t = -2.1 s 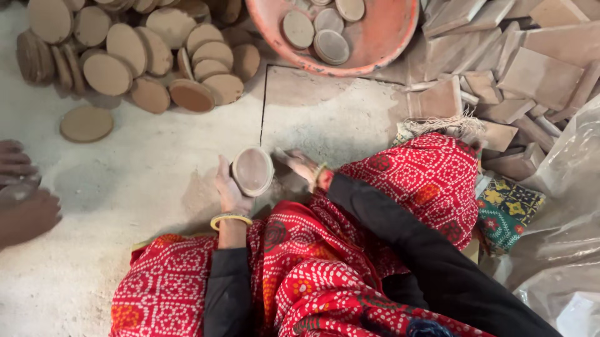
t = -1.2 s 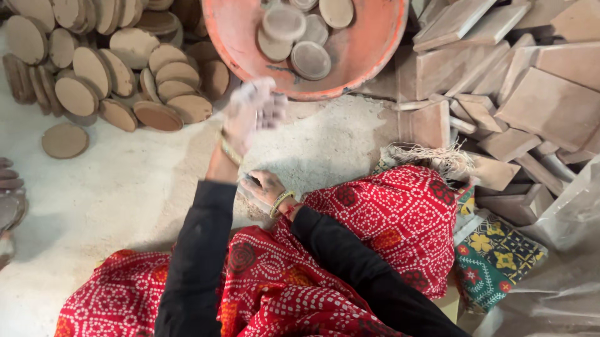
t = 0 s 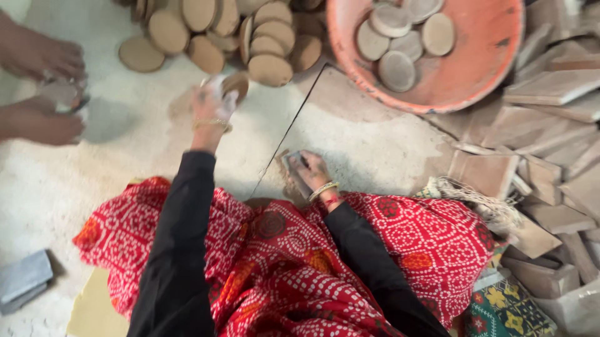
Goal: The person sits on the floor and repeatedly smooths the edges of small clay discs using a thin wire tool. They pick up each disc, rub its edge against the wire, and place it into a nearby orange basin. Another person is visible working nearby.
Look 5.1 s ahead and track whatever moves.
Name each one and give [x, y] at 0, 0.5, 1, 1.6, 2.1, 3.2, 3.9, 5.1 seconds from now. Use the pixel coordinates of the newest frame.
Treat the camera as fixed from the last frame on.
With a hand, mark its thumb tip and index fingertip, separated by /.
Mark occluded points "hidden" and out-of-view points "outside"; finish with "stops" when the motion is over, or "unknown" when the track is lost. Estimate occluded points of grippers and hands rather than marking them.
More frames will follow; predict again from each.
brown oval disc: [233, 88] [278, 150] [278, 147] [278, 147] [278, 147] hidden [283, 143] [282, 134]
small grey-blue sandpaper piece: [293, 162] [312, 151] [293, 158] [287, 161] [287, 156] [289, 145] [293, 153] [293, 142]
left hand: [234, 95]/[226, 79] [267, 153]/[246, 135] [292, 165]/[294, 151] [284, 165]/[286, 154] [284, 160]/[286, 151] [282, 149]/[288, 131] [277, 161]/[279, 124] [282, 156]/[281, 120]
right hand: [291, 157]/[294, 160] [311, 144]/[318, 142] [295, 161]/[296, 161] [288, 164]/[292, 165] [289, 164]/[289, 167] [303, 169]/[294, 146] [309, 180]/[296, 158] [302, 165]/[288, 145]

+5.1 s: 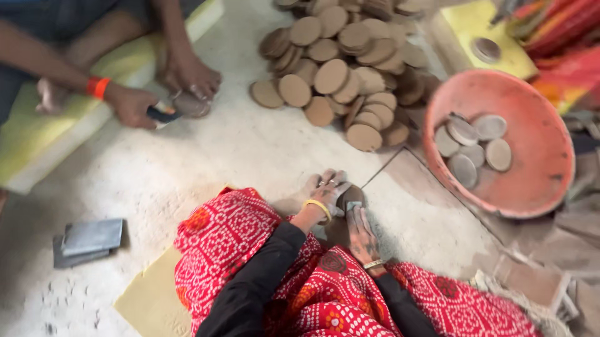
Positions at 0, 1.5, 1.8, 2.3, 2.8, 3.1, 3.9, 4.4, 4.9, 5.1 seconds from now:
small grey-blue sandpaper piece: [353, 207] [349, 189] [351, 199] [350, 190] [346, 198] [338, 214] hidden hidden hidden hidden
left hand: [337, 215]/[346, 184] [328, 202]/[336, 179] [330, 205]/[342, 184] [323, 214]/[335, 181] [321, 214]/[331, 183] [311, 219]/[321, 186] [494, 177]/[531, 148] [471, 161]/[496, 136] [533, 126]/[562, 110] [523, 131]/[548, 120]
right hand: [354, 230]/[349, 208] [351, 223]/[346, 196] [354, 234]/[347, 207] [347, 225]/[348, 196] [343, 225]/[344, 203] [332, 247]/[337, 221] unknown

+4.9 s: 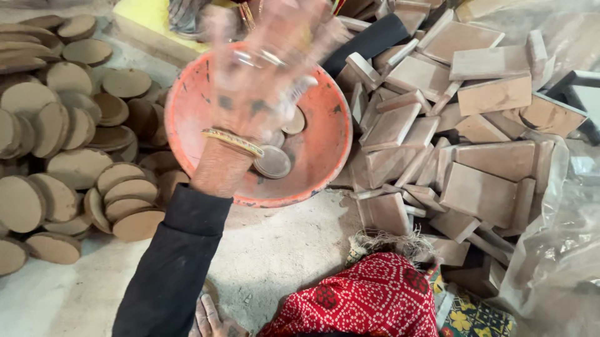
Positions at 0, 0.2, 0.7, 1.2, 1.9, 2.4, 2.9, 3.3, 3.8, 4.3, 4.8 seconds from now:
small grey-blue sandpaper piece: hidden hidden hidden hidden hidden hidden [198, 283] [200, 282] [211, 140] [138, 297] [186, 293]
left hand: [261, 91]/[266, 60] [262, 98]/[269, 74] [269, 146]/[264, 136] [417, 35]/[399, 20] [215, 293]/[200, 255] [210, 230]/[197, 195] [198, 220]/[210, 187] [165, 331]/[161, 311] [203, 317]/[189, 293] [197, 322]/[193, 297] [192, 302]/[183, 293]

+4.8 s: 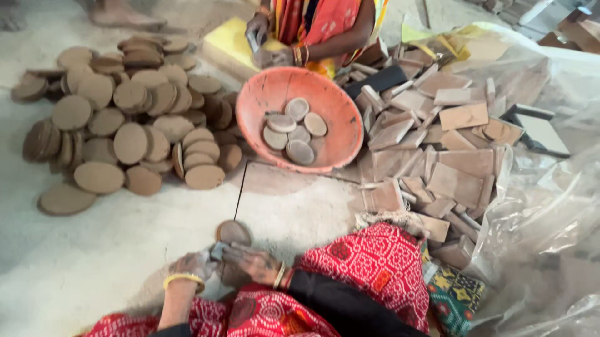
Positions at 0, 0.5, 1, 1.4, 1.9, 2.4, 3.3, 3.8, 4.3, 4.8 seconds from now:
brown oval disc: [233, 235] [233, 235] [233, 235] [232, 235] [231, 238] [233, 234] [233, 231] [230, 230] [223, 214] [232, 230]
small grey-blue sandpaper piece: [218, 251] [223, 264] [242, 241] [239, 240] [234, 229] [246, 238] [242, 237] [234, 226] [229, 225] [240, 241]
left hand: [215, 270]/[207, 263] [222, 250]/[210, 219] [202, 268]/[190, 249] [233, 257]/[227, 222] [219, 251]/[213, 227] [237, 260]/[215, 228] [229, 256]/[220, 227] [220, 251]/[205, 219] [230, 254]/[210, 213] [233, 255]/[219, 211]
right hand: [245, 262]/[225, 254] [243, 266]/[225, 252] [263, 259]/[243, 243] [253, 264]/[237, 238] [250, 256]/[234, 233] [265, 261]/[246, 240] [262, 263]/[243, 241] [255, 257]/[236, 237] [256, 249]/[232, 232] [265, 262]/[243, 245]

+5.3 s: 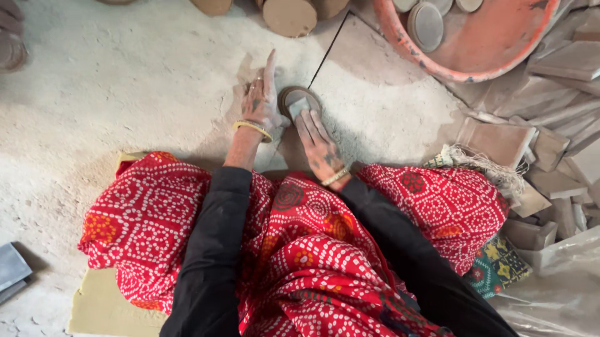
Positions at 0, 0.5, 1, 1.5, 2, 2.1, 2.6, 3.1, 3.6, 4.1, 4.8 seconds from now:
brown oval disc: [299, 105] [294, 97] [288, 91] [294, 106] [290, 103] [280, 101] [306, 100] [309, 109] [305, 108] [299, 108] [311, 108]
small grey-blue sandpaper piece: [299, 109] [297, 88] [289, 106] [284, 106] [300, 92] [298, 90] [311, 101] [303, 112] [310, 98] [300, 104] [313, 113]
left hand: [276, 100]/[270, 52] [271, 106]/[275, 54] [252, 134]/[252, 88] [267, 119]/[258, 99] [267, 121]/[257, 91] [264, 123]/[255, 93] [292, 127]/[285, 90] [296, 122]/[287, 87] [299, 105]/[287, 97] [280, 126]/[275, 97] [296, 112]/[289, 89]
right hand: [309, 139]/[296, 113] [309, 133]/[298, 103] [290, 132]/[287, 112] [286, 137]/[285, 115] [286, 135]/[300, 103] [297, 126]/[299, 98] [313, 139]/[307, 111] [310, 139]/[305, 114] [318, 136]/[310, 109] [303, 132]/[298, 105] [323, 148]/[314, 111]

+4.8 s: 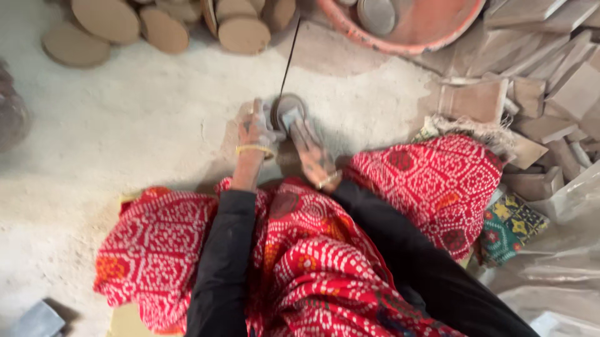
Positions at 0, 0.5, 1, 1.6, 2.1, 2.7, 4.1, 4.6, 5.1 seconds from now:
brown oval disc: [288, 113] [271, 113] [268, 108] [276, 113] [287, 110] [287, 110] [295, 137] hidden hidden
small grey-blue sandpaper piece: [292, 118] [277, 98] [273, 105] [281, 100] [290, 112] [296, 137] [301, 128] [291, 122] hidden
left hand: [275, 121]/[264, 101] [269, 133]/[249, 111] [263, 136]/[244, 100] [264, 134]/[251, 103] [279, 128]/[263, 99] [241, 81]/[246, 84] [297, 149]/[292, 132] [292, 154]/[293, 138] [269, 133]/[281, 129]
right hand: [310, 149]/[292, 116] [286, 139]/[278, 111] [266, 150]/[269, 120] [301, 141]/[298, 132] [300, 140]/[289, 112] [320, 161]/[302, 139] [308, 137]/[307, 121] [295, 130]/[284, 116] [282, 134]/[272, 116]

